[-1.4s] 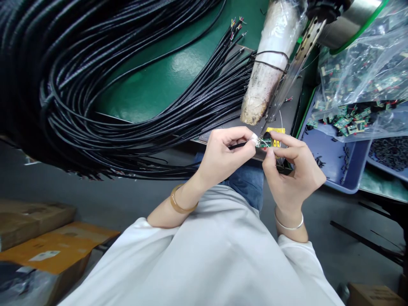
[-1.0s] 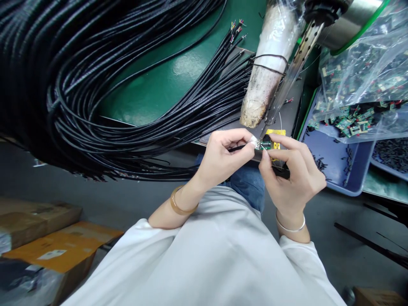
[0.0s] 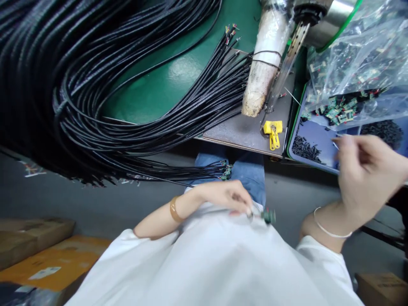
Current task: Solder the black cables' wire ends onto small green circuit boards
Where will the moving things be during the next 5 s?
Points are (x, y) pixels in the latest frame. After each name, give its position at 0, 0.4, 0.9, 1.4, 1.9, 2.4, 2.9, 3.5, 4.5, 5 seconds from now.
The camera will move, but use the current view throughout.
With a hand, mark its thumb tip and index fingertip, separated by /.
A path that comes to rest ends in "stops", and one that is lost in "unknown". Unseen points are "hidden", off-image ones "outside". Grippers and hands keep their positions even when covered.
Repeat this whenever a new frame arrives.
small green circuit board: (268, 218) (227, 149) (267, 148) (271, 145) (269, 146) (267, 132) (269, 126) (265, 129) (264, 131) (261, 175)
black cable: (237, 200) (222, 168) (236, 158) (241, 157) (238, 156) (239, 141) (237, 137) (237, 139) (237, 142) (244, 177)
thin silver solder wire: (298, 104) (298, 110) (283, 118) (275, 118) (283, 122) (276, 116) (276, 111) (276, 114) (274, 114) (310, 115)
left hand: (252, 212)/(248, 217) (224, 168)/(230, 161) (257, 157)/(255, 152) (260, 154)/(259, 152) (258, 154)/(259, 152) (256, 139)/(254, 144) (254, 134)/(254, 137) (253, 136)/(253, 141) (253, 138)/(252, 143) (251, 176)/(246, 183)
right hand: (320, 138)/(324, 141) (305, 138)/(313, 137) (288, 164)/(288, 162) (269, 154)/(265, 156) (296, 157)/(305, 149) (270, 147)/(273, 148) (268, 139)/(268, 138) (266, 141)/(268, 141) (265, 143)/(268, 148) (332, 152)/(338, 145)

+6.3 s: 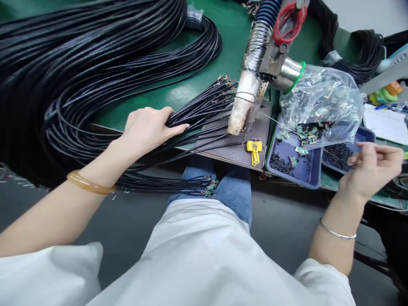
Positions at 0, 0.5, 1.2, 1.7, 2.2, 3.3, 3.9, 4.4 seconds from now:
small green circuit board: hidden hidden hidden hidden hidden (299, 149) (293, 160) (311, 147)
black cable: hidden hidden hidden hidden hidden (205, 139) (196, 130) (205, 141)
thin silver solder wire: (306, 139) (308, 146) (261, 108) (314, 103) (289, 152) (275, 125) (282, 131) (294, 119)
left hand: (187, 126)/(170, 121) (198, 134)/(184, 114) (208, 145)/(216, 130) (205, 134)/(216, 124) (209, 137)/(213, 130) (204, 144)/(204, 141) (199, 132)/(196, 134) unknown
right hand: (366, 147)/(373, 150) (380, 145)/(383, 153) (254, 119)/(258, 121) (353, 96)/(355, 100) (322, 176)/(327, 182) (267, 153)/(267, 157) (294, 164)/(295, 167) (308, 148)/(308, 152)

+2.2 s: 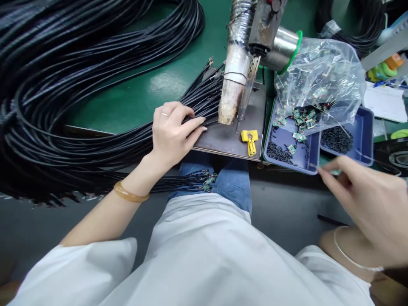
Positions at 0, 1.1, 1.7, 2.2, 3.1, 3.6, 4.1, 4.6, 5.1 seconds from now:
small green circuit board: hidden (297, 135) (290, 147) (309, 132) (250, 144) (242, 147) (242, 149) (240, 150) (246, 145)
black cable: hidden (195, 132) (184, 123) (195, 133) (219, 155) (218, 159) (220, 161) (217, 160) (217, 156)
thin silver solder wire: (287, 139) (271, 111) (278, 117) (291, 102) (259, 112) (255, 123) stops
left hand: (199, 129)/(204, 121) (195, 137)/(195, 134) (187, 124)/(185, 127) unknown
right hand: (321, 161)/(326, 167) (264, 142)/(264, 146) (292, 151)/(293, 153) (306, 133)/(307, 137) (255, 153)/(255, 154) (245, 157)/(245, 157) (251, 154)/(252, 155) (249, 156)/(252, 158) (249, 154)/(249, 153)

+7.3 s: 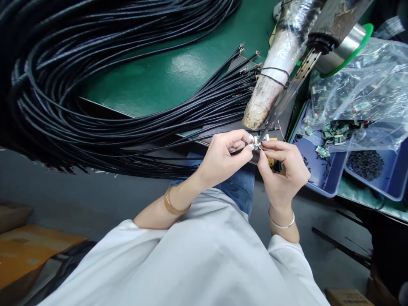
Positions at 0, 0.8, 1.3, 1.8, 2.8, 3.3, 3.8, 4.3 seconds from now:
small green circuit board: (261, 142) (259, 144) (259, 145) (259, 151) (265, 141) (264, 154) (259, 162) (261, 161)
black cable: (237, 151) (238, 152) (237, 152) (231, 157) (238, 147) (238, 157) (231, 164) (230, 164)
left hand: (253, 147)/(250, 151) (252, 147)/(250, 152) (250, 150)/(249, 153) (251, 155)/(245, 158) (254, 144)/(250, 151) (255, 157)/(251, 160) (251, 164)/(248, 166) (251, 164)/(248, 166)
right hand: (262, 153)/(262, 157) (262, 155)/(262, 158) (262, 156)/(262, 160) (261, 155)/(263, 158) (262, 154)/(264, 159) (269, 155)/(274, 158) (269, 168)/(265, 154) (264, 173)/(260, 158)

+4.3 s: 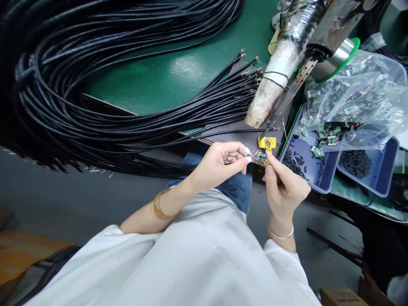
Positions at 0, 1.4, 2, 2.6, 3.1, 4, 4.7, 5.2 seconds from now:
small green circuit board: (261, 158) (256, 162) (258, 155) (265, 143) (265, 142) (261, 154) (265, 144) (260, 153)
black cable: (232, 161) (233, 159) (235, 158) (241, 143) (241, 141) (238, 157) (241, 145) (241, 151)
left hand: (252, 161)/(249, 163) (253, 162)/(246, 165) (251, 158)/(247, 160) (258, 144)/(253, 150) (257, 144)/(255, 149) (253, 159)/(247, 163) (255, 146)/(252, 153) (255, 157)/(245, 162)
right hand: (265, 169)/(261, 155) (259, 174)/(253, 161) (259, 162)/(261, 163) (266, 152)/(265, 154) (266, 154)/(267, 160) (269, 156)/(267, 157) (265, 153)/(264, 156) (263, 158)/(261, 154)

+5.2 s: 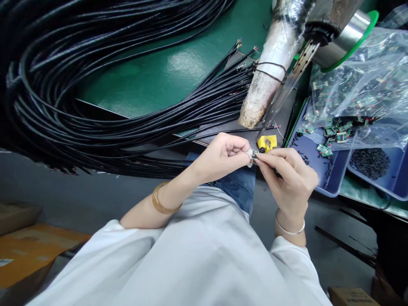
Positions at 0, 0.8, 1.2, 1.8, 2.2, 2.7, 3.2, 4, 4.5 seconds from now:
small green circuit board: (257, 156) (258, 149) (262, 144) (260, 146) (265, 153) (254, 164) (254, 161) stops
black cable: (236, 154) (234, 149) (237, 144) (236, 146) (230, 158) (225, 167) (226, 163) (227, 161) (227, 158)
thin silver solder wire: (280, 133) (282, 125) (281, 126) (281, 127) (281, 129) (277, 137) (280, 145) (277, 142) (277, 143)
left hand: (251, 160)/(240, 166) (251, 152)/(246, 160) (252, 145)/(248, 154) (250, 148)/(247, 157) (253, 154)/(248, 157) (250, 166)/(247, 167) (249, 165)/(243, 169) (252, 161)/(245, 167) (251, 160)/(242, 165)
right hand: (261, 160)/(257, 157) (262, 161)/(263, 162) (263, 159)/(265, 162) (262, 162)/(263, 167) (261, 162)/(263, 164) (255, 170)/(257, 164) (261, 170)/(257, 157) (255, 174)/(252, 158) (257, 176)/(254, 162)

